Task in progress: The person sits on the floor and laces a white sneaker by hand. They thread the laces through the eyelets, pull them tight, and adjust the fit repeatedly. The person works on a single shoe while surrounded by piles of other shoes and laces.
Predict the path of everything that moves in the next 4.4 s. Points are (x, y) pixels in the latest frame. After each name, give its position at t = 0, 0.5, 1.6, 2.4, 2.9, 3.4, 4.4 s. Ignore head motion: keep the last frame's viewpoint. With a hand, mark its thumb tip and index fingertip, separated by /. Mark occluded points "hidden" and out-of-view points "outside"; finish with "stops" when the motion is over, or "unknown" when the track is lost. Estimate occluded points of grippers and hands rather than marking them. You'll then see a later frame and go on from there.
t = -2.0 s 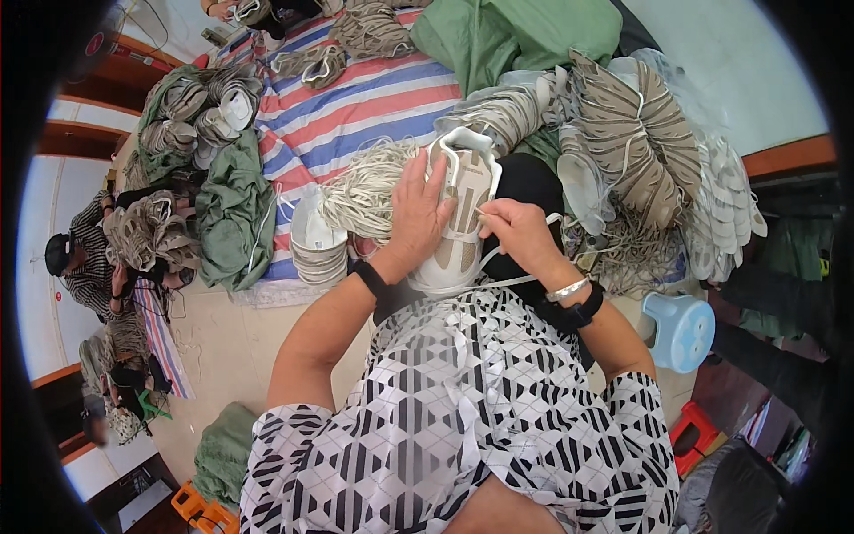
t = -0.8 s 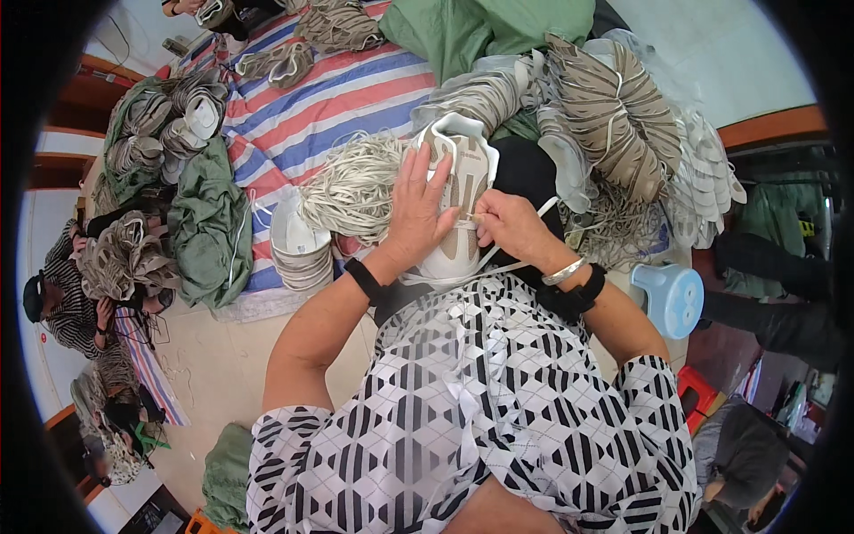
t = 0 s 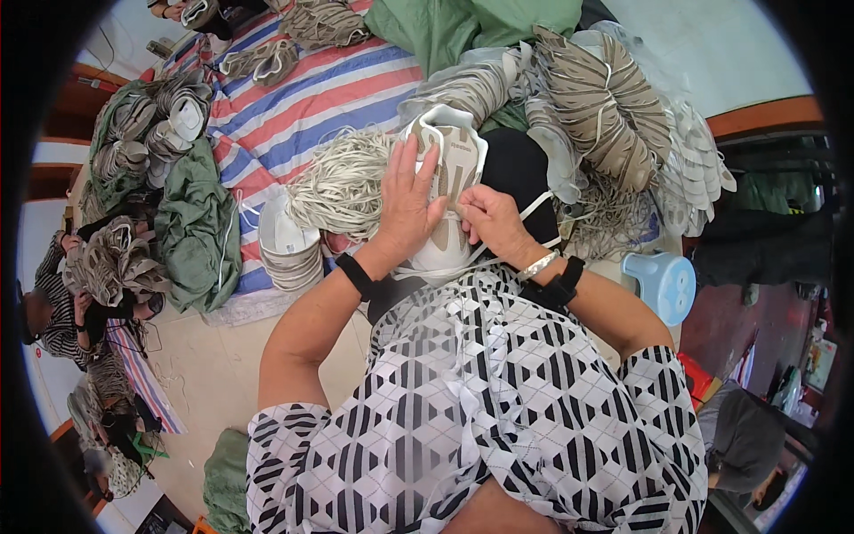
left hand: (440, 199)/(436, 148) (427, 222)/(444, 203) (431, 220)/(443, 200) (438, 212)/(435, 207) (399, 206)/(395, 210) (307, 190)/(327, 190) (60, 403)/(55, 395)
right hand: (461, 211)/(462, 213) (455, 211)/(459, 214) (459, 211)/(461, 216) (464, 209)/(464, 210) (487, 227)/(476, 237) (563, 193)/(552, 198) (714, 292)/(711, 290)

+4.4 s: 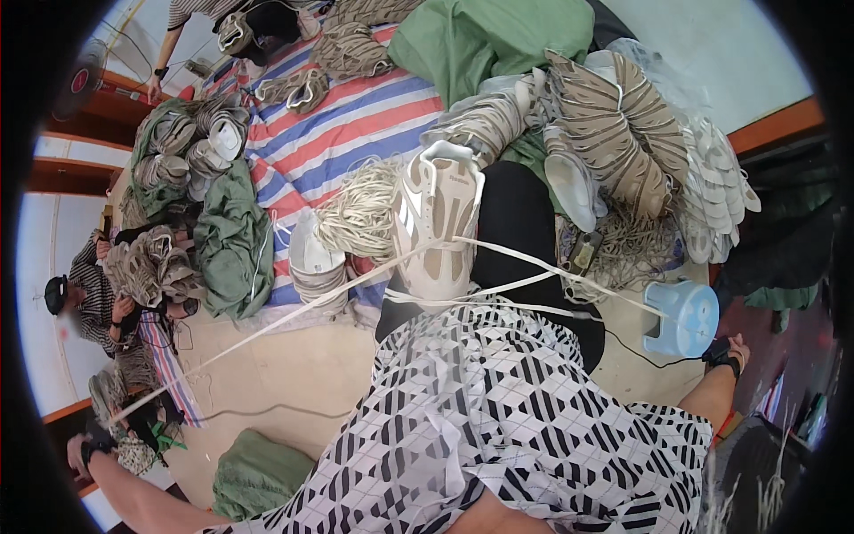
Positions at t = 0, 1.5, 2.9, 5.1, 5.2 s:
white and beige sneaker upper: (439, 224) (448, 206) (442, 227) stops
white shoelace: (447, 242) (468, 252) (446, 244) (458, 243) (458, 242)
left hand: (75, 363)/(71, 356) (463, 237)/(461, 231) (450, 236)/(439, 229) (432, 239)/(430, 252) (432, 243)/(429, 257)
right hand: (730, 332)/(728, 331) (472, 242)/(470, 248) (468, 242)/(468, 239) (500, 271)/(498, 277) (502, 293)/(500, 300)

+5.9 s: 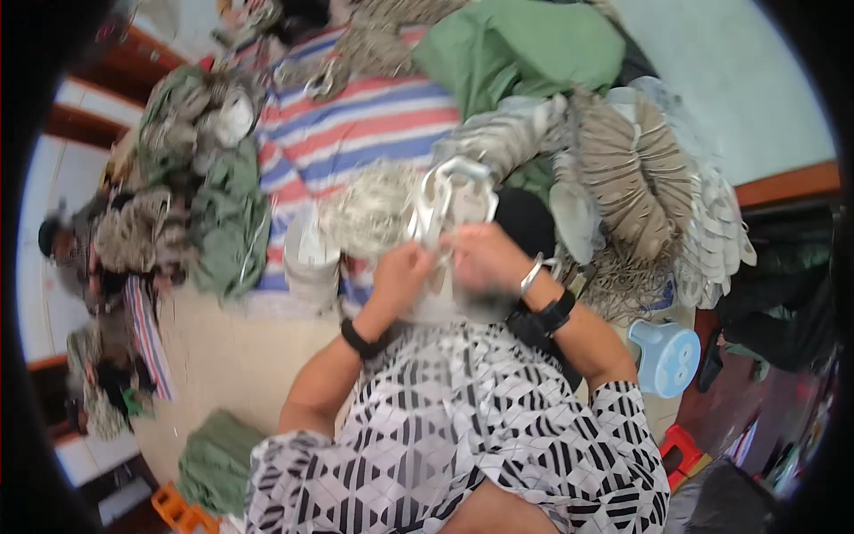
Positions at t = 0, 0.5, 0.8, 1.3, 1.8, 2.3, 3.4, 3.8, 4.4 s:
white and beige sneaker upper: (448, 227) (455, 235) (461, 227) (455, 246) (448, 240) (437, 263) (448, 244) (436, 279) (436, 279)
white shoelace: (443, 248) (433, 258) (425, 254) (428, 258) (469, 238) (480, 229) (502, 233) (557, 216) (497, 245)
left hand: (430, 258)/(420, 267) (423, 257)/(410, 260) (421, 260)/(422, 235) (423, 260)/(420, 248) (425, 259)/(422, 249) (483, 180)/(497, 184) (436, 262)/(461, 236) (529, 222)/(535, 227) (500, 231)/(495, 234)
right hand: (448, 238)/(455, 259) (434, 247)/(436, 267) (429, 254)/(435, 256) (439, 248)/(431, 247) (485, 172)/(485, 162) (516, 157)/(517, 165) (778, 111)/(769, 81) unknown

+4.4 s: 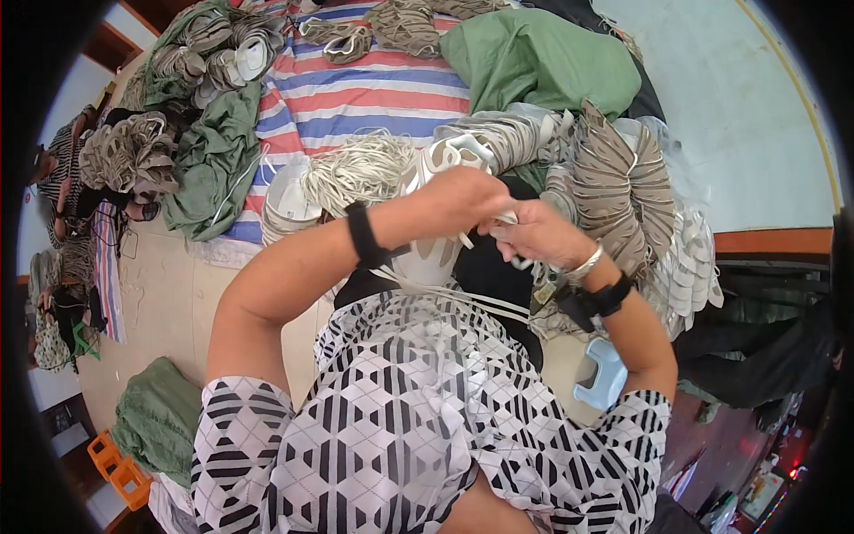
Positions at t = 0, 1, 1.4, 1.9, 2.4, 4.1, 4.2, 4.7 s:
white and beige sneaker upper: (436, 240) (444, 210) (443, 210) (439, 209) (443, 209) (426, 210) stops
white shoelace: (496, 222) (463, 222) (459, 228) (449, 227) (505, 185) (428, 224) stops
left hand: (504, 208)/(496, 212) (434, 233)/(424, 224) (422, 236)/(414, 229) (417, 249)/(410, 199) (424, 269)/(413, 206) (198, 126)/(206, 126) (262, 103)/(281, 114) (326, 192)/(338, 207)
right hand: (495, 231)/(483, 232) (460, 244)/(466, 255) (481, 265)/(485, 263) (501, 168)/(503, 190) (565, 110)/(558, 121) (593, 283)/(591, 279) (560, 233)/(554, 226) (469, 239)/(477, 242)

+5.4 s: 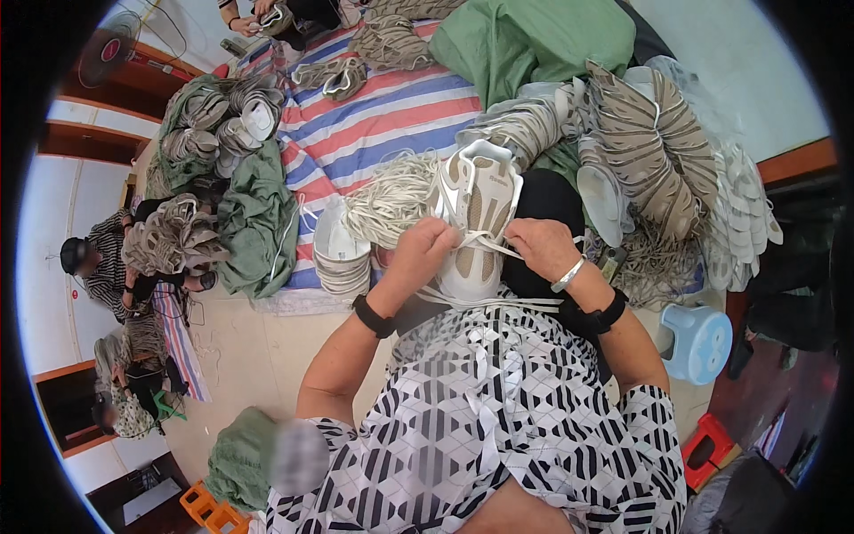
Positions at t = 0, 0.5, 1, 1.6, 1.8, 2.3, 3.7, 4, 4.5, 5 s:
white shoelace: (476, 240) (482, 240) (479, 236) (481, 231) (474, 241) (480, 240) (480, 235) (487, 226) (473, 234) (478, 230)
left hand: (452, 231)/(451, 240) (460, 231)/(449, 228) (452, 233)/(457, 219) (489, 201)/(482, 199) (495, 203)/(489, 200) (492, 195)/(488, 197) (433, 204)/(449, 227) (446, 214)/(446, 223) (448, 218)/(444, 216) (352, 150)/(354, 141)
right hand: (512, 239)/(512, 239) (512, 236)/(514, 233) (497, 232)/(494, 225) (499, 235)/(496, 230) (496, 237)/(495, 233) (504, 192)/(497, 194) (527, 222)/(520, 217) (629, 198)/(624, 196) (486, 254)/(489, 243) (512, 241)/(517, 243)

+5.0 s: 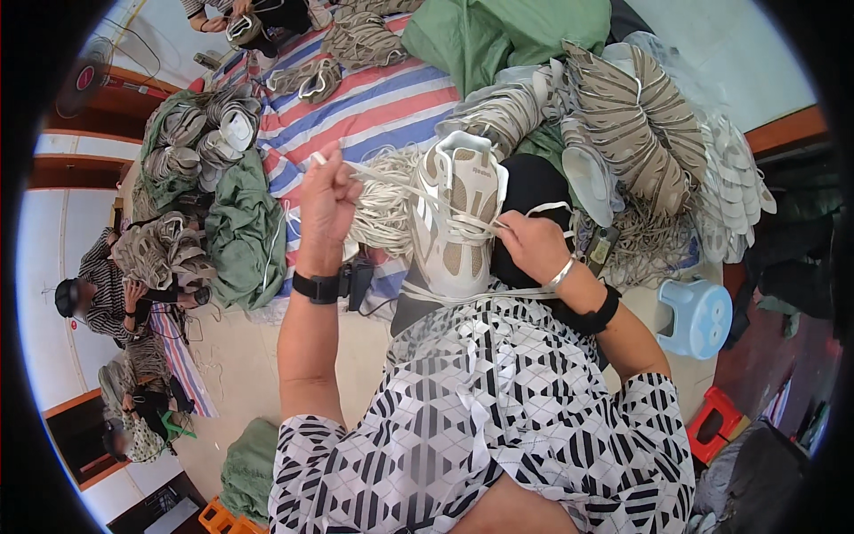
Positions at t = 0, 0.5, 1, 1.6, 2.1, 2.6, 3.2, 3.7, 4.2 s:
left hand: (325, 152)/(326, 142) (356, 147)/(365, 142) (354, 146)/(358, 137) (308, 133)/(310, 122) (336, 162)/(342, 158) (367, 167)/(372, 165) (299, 158)/(299, 150) (302, 202)/(308, 211) (423, 206)/(429, 219)
right hand: (496, 229)/(503, 230) (488, 234)/(486, 223) (496, 226)/(496, 221) (523, 217)/(518, 215) (535, 223)/(529, 218) (497, 250)/(504, 240) (513, 201)/(511, 198) (587, 227)/(584, 232) (509, 211)/(505, 200)

